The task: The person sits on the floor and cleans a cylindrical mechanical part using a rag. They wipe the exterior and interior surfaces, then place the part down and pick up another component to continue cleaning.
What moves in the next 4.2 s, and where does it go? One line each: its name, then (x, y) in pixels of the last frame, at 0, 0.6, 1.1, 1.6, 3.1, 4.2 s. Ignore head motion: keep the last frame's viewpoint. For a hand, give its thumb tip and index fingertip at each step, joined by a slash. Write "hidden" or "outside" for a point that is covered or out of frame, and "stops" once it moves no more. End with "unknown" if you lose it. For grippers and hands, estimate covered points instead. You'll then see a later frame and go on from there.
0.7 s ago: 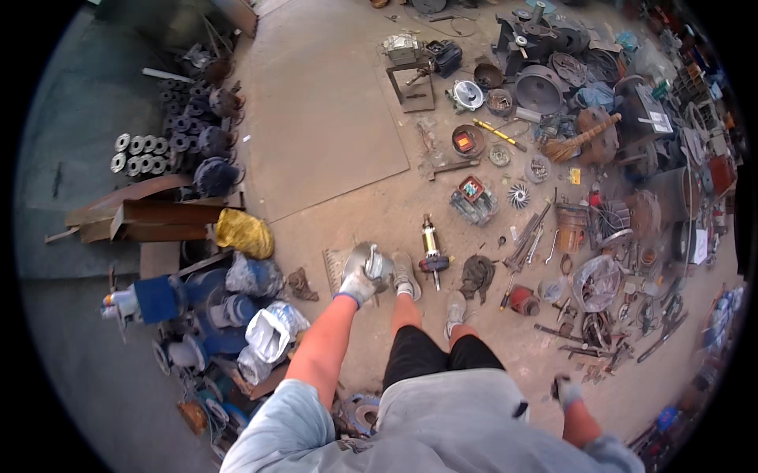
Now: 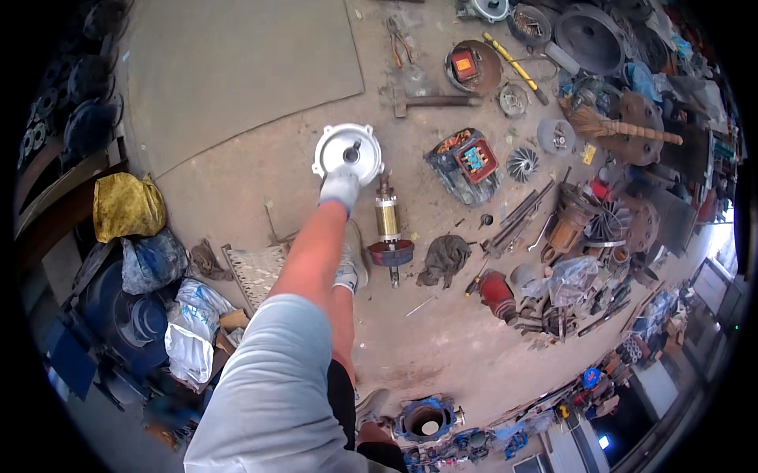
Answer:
small folding stool with woven seat: (261, 272) (280, 278) (247, 306) (206, 428) hidden hidden
left hand: (355, 184)/(352, 183) (275, 255)/(269, 255) (256, 281)/(241, 269) (426, 431)/(419, 415) unknown
right hand: (474, 440)/(474, 443) (458, 439)/(460, 438) (465, 442)/(470, 436) (428, 430)/(417, 424) unknown

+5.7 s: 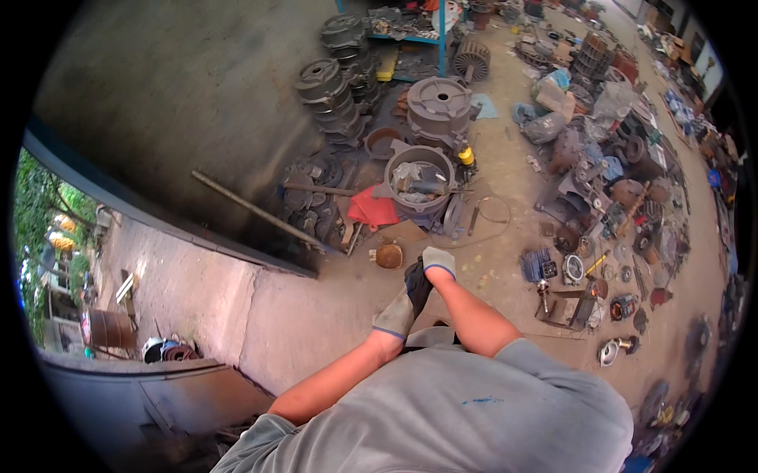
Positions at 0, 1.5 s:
left hand: (411, 293)/(426, 282) (402, 174)/(395, 172)
right hand: (428, 255)/(428, 258) (509, 97)/(461, 75)

